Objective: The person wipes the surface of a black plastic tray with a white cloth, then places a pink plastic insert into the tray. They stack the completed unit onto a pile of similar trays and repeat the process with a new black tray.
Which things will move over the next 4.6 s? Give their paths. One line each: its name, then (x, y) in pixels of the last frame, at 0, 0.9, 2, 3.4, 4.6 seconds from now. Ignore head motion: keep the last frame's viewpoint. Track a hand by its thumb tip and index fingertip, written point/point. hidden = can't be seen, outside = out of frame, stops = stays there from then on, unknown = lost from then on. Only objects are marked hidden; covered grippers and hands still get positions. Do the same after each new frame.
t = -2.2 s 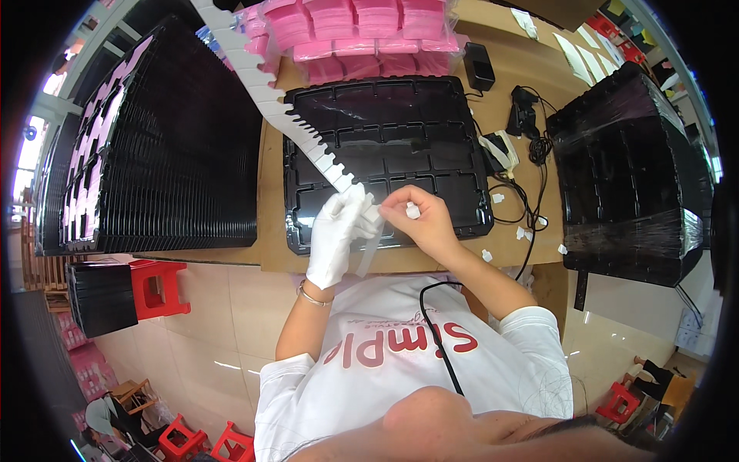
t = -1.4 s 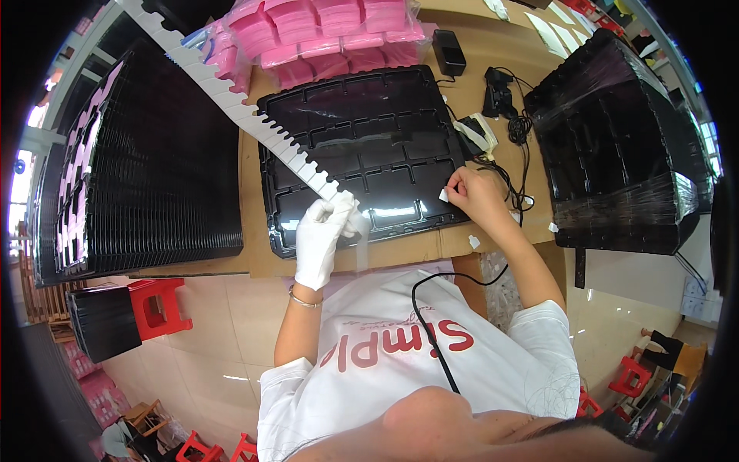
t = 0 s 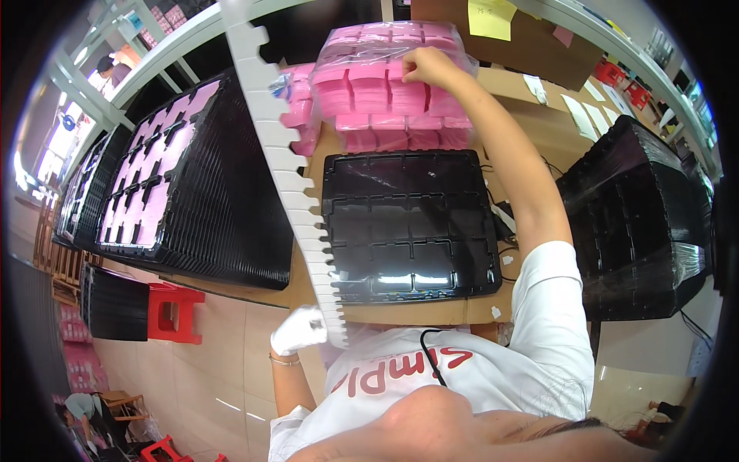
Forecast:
long white notched sticker strip: (293, 196) (314, 191) stops
black plastic tray: (409, 225) (409, 225) (409, 225) (405, 227) (144, 183)
pink slotted foam sheet: (375, 72) (385, 123) (410, 222) (408, 222) (143, 184)
left hand: (331, 335)/(340, 325) (307, 141)/(317, 144) (341, 273)/(329, 266) (328, 260)/(322, 251) (183, 193)/(179, 165)
right hand: (407, 79)/(408, 72) (457, 138)/(461, 132) (479, 257)/(490, 240) (502, 271)/(509, 243) (476, 267)/(473, 236)

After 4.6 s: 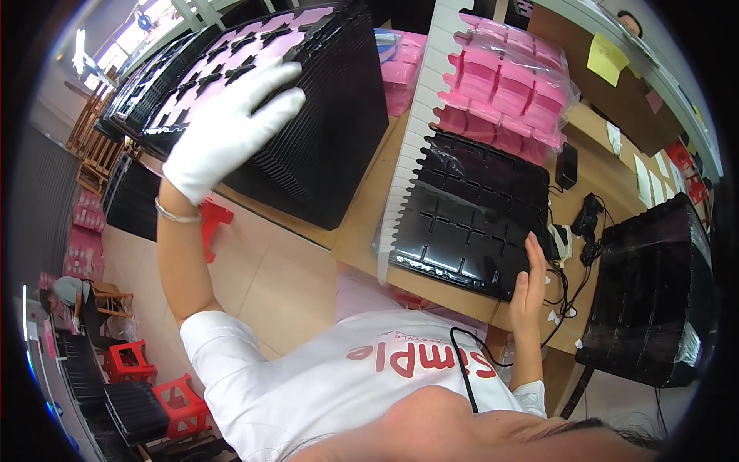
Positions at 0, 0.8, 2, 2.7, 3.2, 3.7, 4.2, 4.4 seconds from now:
long white notched sticker strip: (413, 139) (407, 163) (397, 139) (457, 154) (367, 164) (380, 164) (378, 152) (415, 141)
small white paper scraps: hidden hidden (429, 144) (427, 229) (403, 239) (421, 238) (459, 243) (473, 231)
left hand: (284, 95)/(285, 69) (400, 246)/(395, 237) (382, 213)/(383, 214) (393, 214)/(394, 214) (379, 233)/(374, 240) (379, 226)/(375, 231) (428, 210)/(424, 210) (427, 218)/(421, 219)
right hand: (525, 270)/(529, 242) (449, 253)/(447, 238) (431, 145)/(435, 141) (404, 227)/(407, 224) (404, 236)/(407, 232) (413, 246)/(411, 243) (438, 232)/(443, 228) (459, 240)/(461, 234)

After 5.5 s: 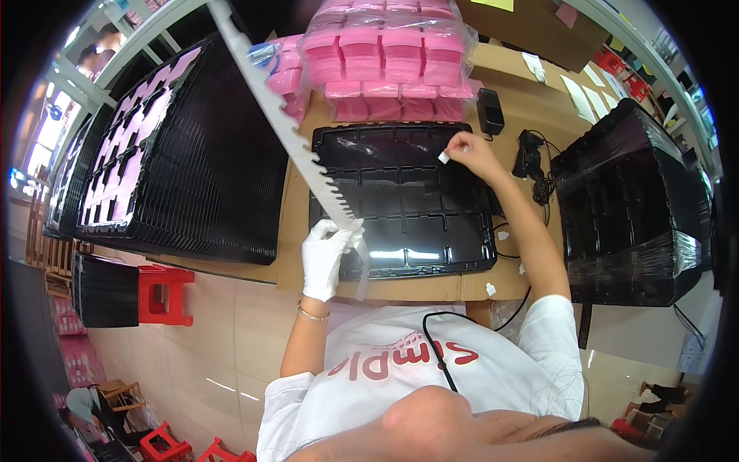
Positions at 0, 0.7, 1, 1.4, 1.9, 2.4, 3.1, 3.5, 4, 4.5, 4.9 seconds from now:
long white notched sticker strip: (294, 144) (352, 159) (306, 182) (313, 167) (188, 208) (293, 177) (296, 150) stops
pink slotted foam sheet: hidden hidden hidden hidden hidden (372, 31) (364, 38) (386, 85) (394, 159) (400, 191) (402, 196)
small white paper scraps: (445, 157) (438, 269) (468, 241) (468, 244) hidden hidden hidden hidden hidden hidden hidden
left hand: (355, 223)/(353, 223) (387, 229)/(382, 232) (382, 247)/(375, 251) (377, 245)/(369, 250) (349, 318)/(349, 315) (351, 304)/(349, 301) (285, 243)/(282, 225) (277, 99)/(310, 103) (318, 220)/(308, 210) (331, 239)/(313, 229) (311, 209)/(294, 202)
right hand: (447, 151)/(451, 152) (413, 261)/(417, 257) (470, 241)/(476, 238) (467, 250)/(472, 246) (533, 316)/(537, 303) (403, 51)/(401, 40) (400, 32)/(404, 26) (454, 108)/(485, 93) (473, 210)/(478, 196) (476, 237)/(487, 220) (491, 211)/(503, 204)

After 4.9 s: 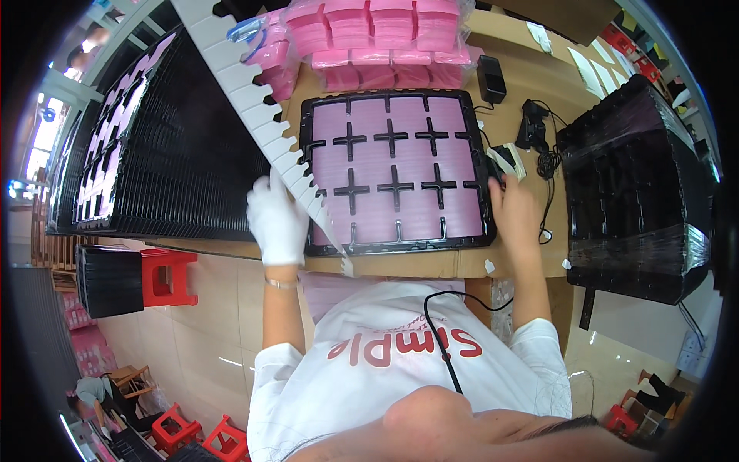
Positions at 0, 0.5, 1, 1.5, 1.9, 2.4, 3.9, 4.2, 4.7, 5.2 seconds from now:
long white notched sticker strip: (266, 129) (266, 129) (266, 129) (266, 129) (266, 129) (266, 129) (284, 159) (279, 165) (244, 163) (254, 150)
black plastic tray: (395, 170) (395, 170) (393, 173) (258, 99) (121, 143) (95, 177) stops
pink slotted foam sheet: (395, 166) (393, 165) (393, 168) (250, 88) (115, 136) (93, 178) stops
left hand: (299, 183)/(282, 177) (333, 159)/(326, 132) (302, 227)/(299, 225) (130, 117)/(127, 109) (44, 208)/(44, 200) (109, 130)/(109, 101) (327, 232)/(328, 226) (300, 213)/(305, 210) (283, 209)/(290, 209) (298, 212)/(305, 211)
right hand: (492, 182)/(505, 176) (452, 142)/(455, 117) (495, 223)/(493, 198) (510, 229)/(507, 177) (493, 219)/(481, 184) (470, 214)/(460, 180) (328, 224)/(327, 217) (337, 244)/(339, 235) (323, 213)/(326, 208) (334, 111)/(338, 110)

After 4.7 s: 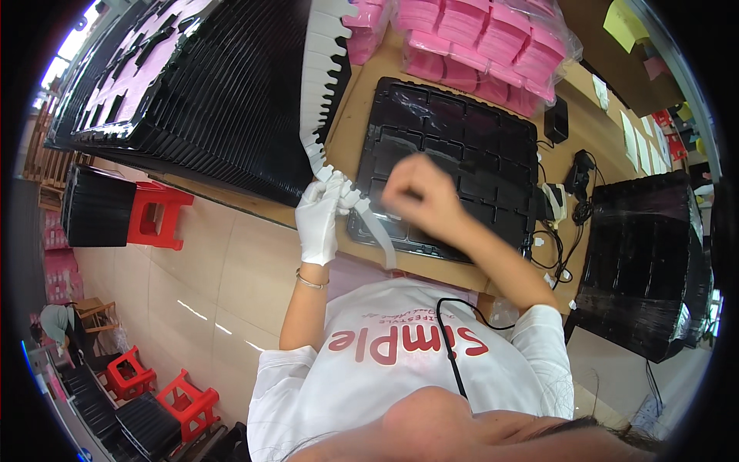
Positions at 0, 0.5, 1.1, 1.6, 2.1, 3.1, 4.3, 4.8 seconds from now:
long white notched sticker strip: (312, 115) (328, 106) (334, 109) (324, 120) (310, 127) (307, 133) (353, 126) (340, 84)
small white paper scraps: hidden (400, 97) (401, 99) (415, 191) (406, 202) (391, 220) (423, 227) (512, 135)
left hand: (339, 179)/(344, 181) (355, 187)/(359, 188) (360, 188)/(363, 186) (357, 189)/(361, 192) (348, 198)/(350, 198) (347, 203)/(349, 203) (387, 199)/(388, 199) (394, 197)/(394, 198)
right hand: (389, 198)/(395, 194) (405, 95)/(409, 95) (404, 99)/(409, 97) (413, 174)/(404, 172) (382, 240)/(385, 233) (385, 222)/(392, 216) (401, 227)/(405, 222) (511, 134)/(516, 134)

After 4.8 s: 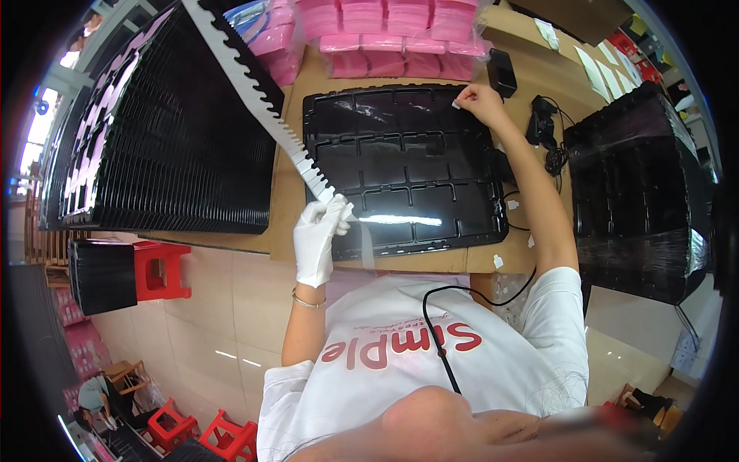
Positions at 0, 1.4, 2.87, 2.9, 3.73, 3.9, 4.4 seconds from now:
long white notched sticker strip: (263, 113) (326, 123) stops
pink slotted foam sheet: hidden hidden hidden hidden outside outside (379, 49)
small white paper scraps: (457, 104) (420, 230) hidden hidden hidden hidden hidden
left hand: (340, 201)/(342, 203) (375, 209)/(377, 210) (323, 252)/(321, 262) (317, 229)/(314, 245) (371, 124)/(370, 147) (328, 83)/(354, 89) (263, 66)/(286, 65)
right hand: (456, 102)/(461, 101) (396, 230)/(396, 224) (545, 259)/(543, 253) (542, 232)/(541, 227) outside outside (456, 75)/(465, 69)

